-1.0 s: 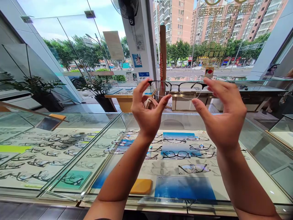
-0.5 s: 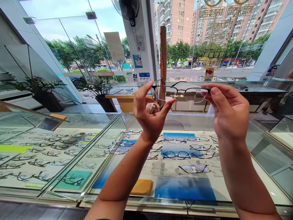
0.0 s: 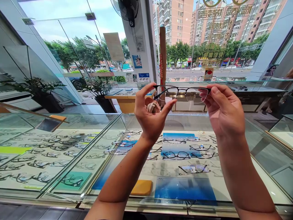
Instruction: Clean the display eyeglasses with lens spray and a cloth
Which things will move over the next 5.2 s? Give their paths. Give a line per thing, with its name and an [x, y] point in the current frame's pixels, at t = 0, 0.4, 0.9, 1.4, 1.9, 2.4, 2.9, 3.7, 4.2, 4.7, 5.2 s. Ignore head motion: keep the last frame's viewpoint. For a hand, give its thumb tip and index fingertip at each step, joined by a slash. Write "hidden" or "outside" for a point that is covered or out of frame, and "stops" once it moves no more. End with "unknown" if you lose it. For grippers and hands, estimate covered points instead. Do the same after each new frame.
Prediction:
black half-rim eyeglasses: [182, 92] [182, 93] [180, 95] [180, 94] [188, 96] [184, 98] [174, 147] [171, 147] [176, 147] stops
beige cleaning cloth: [153, 108] [153, 108] [153, 109] [155, 107] [170, 127] [157, 118] [150, 104] hidden hidden hidden [158, 105]
dark full-rim eyeglasses: [175, 141] [175, 141] [175, 141] [175, 141] [175, 141] [175, 141] [175, 141] [175, 141] [181, 140] [180, 135] [172, 104]
left hand: [177, 102]/[155, 86] [180, 104]/[155, 88] [181, 103]/[154, 90] [174, 99]/[155, 89] [180, 98]/[182, 101] [158, 86]/[153, 90] [171, 108]/[160, 107] [174, 138]/[175, 136] [174, 141]/[175, 139] [171, 132]/[172, 132] [176, 105]/[170, 108]
right hand: [211, 88]/[209, 88] [209, 89]/[208, 89] [206, 90]/[204, 91] [211, 88]/[207, 90] [186, 104]/[187, 101] [187, 108]/[190, 109] [178, 144]/[179, 148] [180, 147]/[180, 151] [189, 138]/[190, 138] [189, 135]/[190, 135] [186, 122]/[188, 123]

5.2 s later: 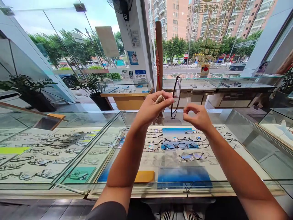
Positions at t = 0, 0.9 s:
beige cleaning cloth: [160, 100] [168, 108]
dark full-rim eyeglasses: [176, 97] [186, 96]
left hand: [176, 100]/[171, 103] [184, 100]/[179, 102]
right hand: [184, 115]/[186, 116] [189, 103]/[191, 105]

